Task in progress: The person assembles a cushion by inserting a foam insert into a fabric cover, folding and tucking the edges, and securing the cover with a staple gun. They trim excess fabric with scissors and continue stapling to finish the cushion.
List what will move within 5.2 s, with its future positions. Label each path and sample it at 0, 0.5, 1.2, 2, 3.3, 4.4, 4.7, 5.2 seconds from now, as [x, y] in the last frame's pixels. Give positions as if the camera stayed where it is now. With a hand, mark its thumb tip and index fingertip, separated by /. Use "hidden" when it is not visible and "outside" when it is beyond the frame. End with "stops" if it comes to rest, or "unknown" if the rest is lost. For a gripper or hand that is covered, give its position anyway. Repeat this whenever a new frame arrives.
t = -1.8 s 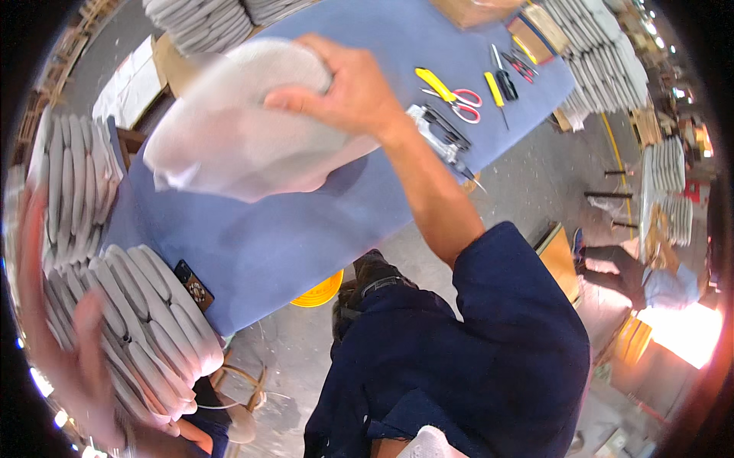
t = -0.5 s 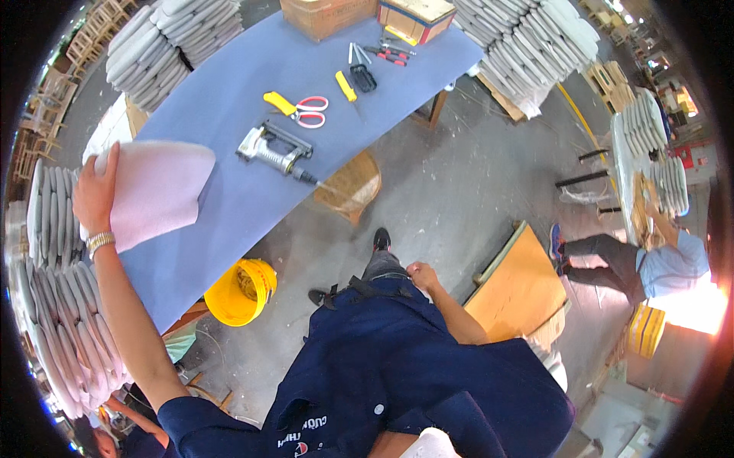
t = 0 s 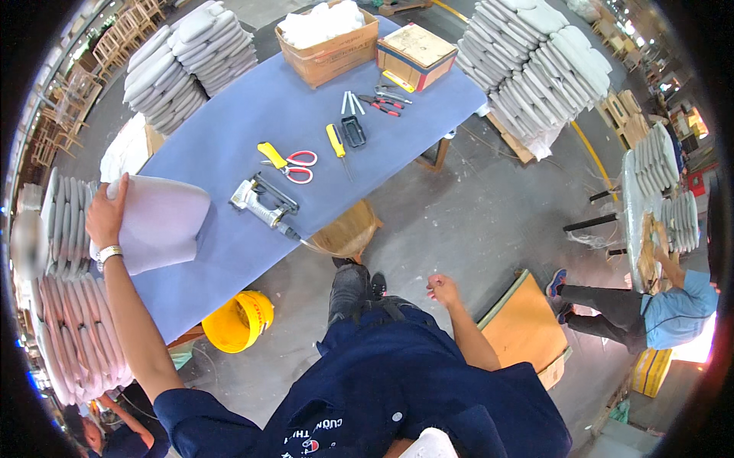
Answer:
gray fabric-covered cushion: [155, 222] [150, 226] [133, 223] [116, 226] [172, 244] [230, 208] [233, 198] [222, 206]
silver pneumatic staple gun: [263, 202] [263, 202] [263, 202] [270, 192] [294, 145] stops
red-and-white-handled scissors: [294, 166] [294, 166] [286, 165] [317, 120] stops
yellow utility knife: [272, 155] [272, 155] [273, 154] [291, 115] stops
left hand: [126, 179]/[105, 185] [110, 198]/[90, 207] [96, 188]/[82, 196] [86, 201]/[81, 218] [138, 333]/[151, 315] [201, 200]/[188, 203] [213, 210]/[193, 205] [212, 222]/[192, 219]
right hand: [429, 281]/[426, 281] [424, 288]/[423, 293] [292, 164]/[296, 153] [288, 205]/[282, 187] [191, 133]/[193, 158] [251, 171]/[249, 176] [253, 171]/[253, 176] [231, 167]/[239, 183]

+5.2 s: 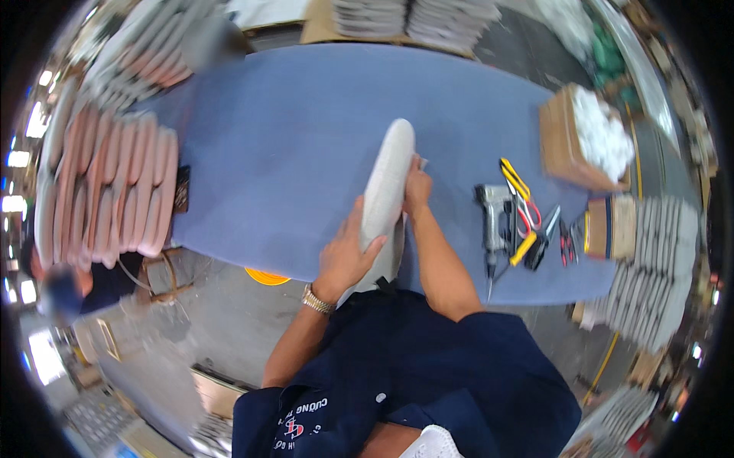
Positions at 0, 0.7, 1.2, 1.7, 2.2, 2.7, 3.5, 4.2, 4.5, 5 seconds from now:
gray fabric-covered cushion: [385, 200] [377, 223] [373, 209] [412, 186] [402, 179] [381, 192] [345, 145] [280, 223] [274, 242] [353, 230]
left hand: [382, 241]/[353, 203] [410, 165]/[381, 131] [350, 280]/[325, 247] [390, 251]/[365, 215] [391, 236]/[367, 193] [420, 110]/[393, 92] [339, 220]/[310, 172] [217, 267]/[195, 209] [207, 285]/[189, 238] [362, 270]/[308, 217]
right hand: [417, 157]/[406, 171] [416, 168]/[412, 182] [414, 159]/[409, 169] [434, 171]/[426, 175] [420, 182]/[413, 188] [409, 188]/[405, 192] [400, 152]/[389, 150] [323, 266]/[320, 245] [328, 272]/[313, 249] [372, 253]/[350, 160]

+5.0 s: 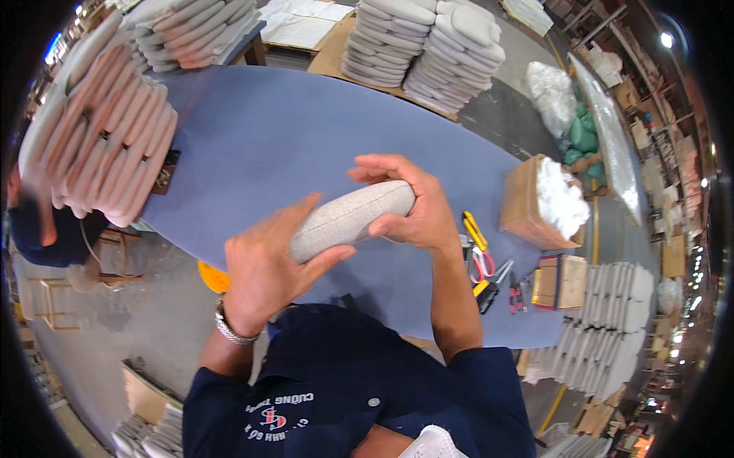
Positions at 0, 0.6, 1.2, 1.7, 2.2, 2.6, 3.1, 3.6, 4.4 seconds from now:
gray fabric-covered cushion: [350, 218] [323, 188] [336, 160] [356, 211] [331, 243] [333, 242] [308, 253] [317, 258] [328, 188]
left hand: [349, 254]/[315, 199] [316, 175]/[288, 167] [328, 196]/[297, 148] [312, 254]/[305, 214] [329, 259]/[314, 232] [330, 256]/[314, 232] [251, 241]/[258, 238] [243, 253]/[270, 248] [318, 191]/[298, 163]
right hand: [367, 233]/[357, 165] [329, 175]/[321, 142] [386, 80]/[367, 96] [452, 133]/[423, 143] [394, 186]/[392, 199] [356, 205]/[360, 212] [334, 219]/[343, 217] [265, 269]/[271, 245] [382, 103]/[360, 130]

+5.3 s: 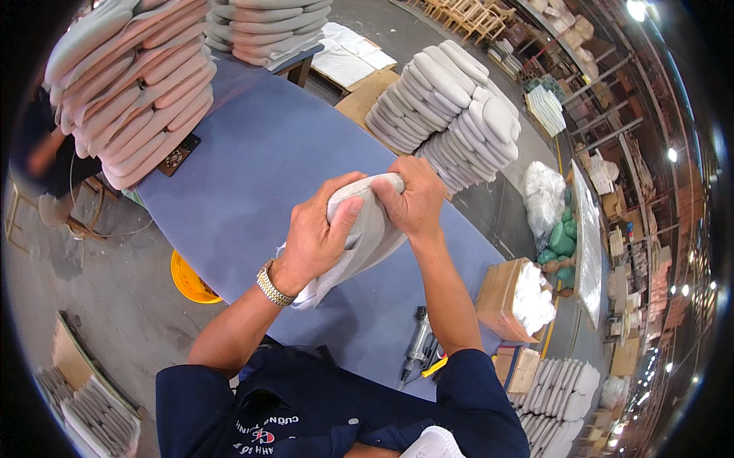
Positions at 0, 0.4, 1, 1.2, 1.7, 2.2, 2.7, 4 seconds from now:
gray fabric-covered cushion: [361, 229] [358, 249] [357, 263] [354, 265] [356, 263] [369, 235] [386, 235] [350, 264]
left hand: [356, 201]/[357, 178] [359, 224]/[347, 187] [365, 218]/[356, 185] [367, 206]/[355, 188] [370, 205]/[345, 207] [367, 252]/[362, 196] [379, 231]/[378, 170] [368, 212]/[373, 203]
right hand: [362, 184]/[392, 183] [368, 153]/[380, 187] [370, 212]/[373, 180] [371, 201]/[371, 184] [379, 180]/[393, 202] [422, 151]/[401, 174] [406, 240]/[390, 229] [381, 251]/[378, 253]

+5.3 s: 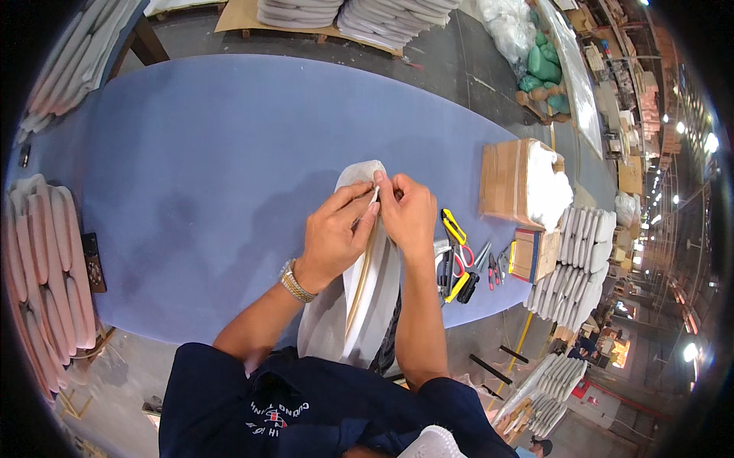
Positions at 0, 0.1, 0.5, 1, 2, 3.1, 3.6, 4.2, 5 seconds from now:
gray fabric-covered cushion: [358, 273] [359, 272] [355, 272] [345, 274] [318, 261] [346, 272] [365, 264] [381, 259] [383, 261]
silver pneumatic staple gun: [443, 263] [443, 263] [443, 263] [443, 263] [443, 263] [443, 263] [443, 263] [433, 255] [456, 255]
left hand: [373, 206]/[374, 194] [375, 209]/[376, 195] [366, 206]/[365, 198] [358, 167]/[366, 172] [333, 190]/[332, 154] [344, 236]/[356, 229] [386, 186]/[398, 179] [396, 205]/[405, 173] [398, 233]/[412, 183]
right hand: [380, 176]/[391, 199] [382, 174]/[391, 199] [383, 170]/[386, 210] [377, 177]/[383, 205] [339, 184]/[342, 207] [363, 211]/[365, 232] [386, 215]/[381, 235] [424, 274]/[443, 258] [443, 267]/[446, 221]

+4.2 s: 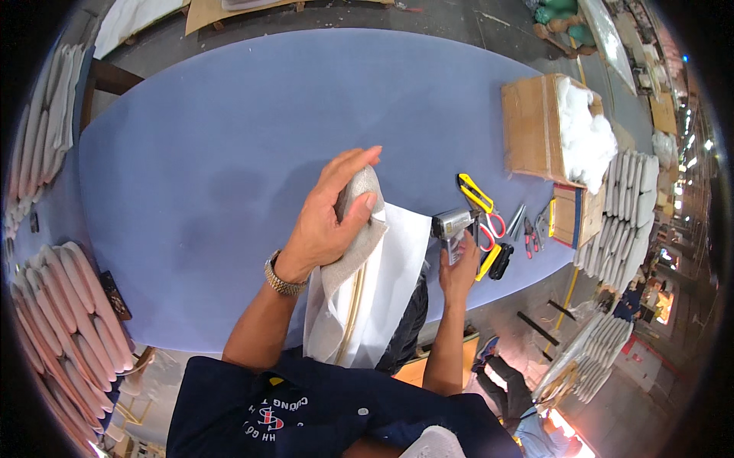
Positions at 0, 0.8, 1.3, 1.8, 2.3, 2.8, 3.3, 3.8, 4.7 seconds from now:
gray fabric-covered cushion: [358, 273] [364, 271] [366, 255] [365, 256] [356, 247] [354, 256] [331, 273] outside [252, 409]
silver pneumatic staple gun: [455, 229] [460, 259] [455, 248] [463, 247] [459, 239] [448, 222] [457, 247] [423, 288] [423, 288]
left hand: [371, 198]/[377, 151] [385, 229]/[394, 161] [389, 216]/[407, 160] [429, 163]/[409, 194] [422, 150]/[399, 180] [409, 139]/[400, 179] [342, 95]/[361, 153] outside/[278, 446] [269, 424]/[193, 380]
right hand: [446, 253]/[468, 231] [442, 277]/[443, 211] [451, 262]/[432, 198] [453, 269]/[436, 191] [446, 245]/[425, 178] [439, 244]/[417, 174] [438, 258]/[460, 225] [441, 222]/[448, 155] unknown

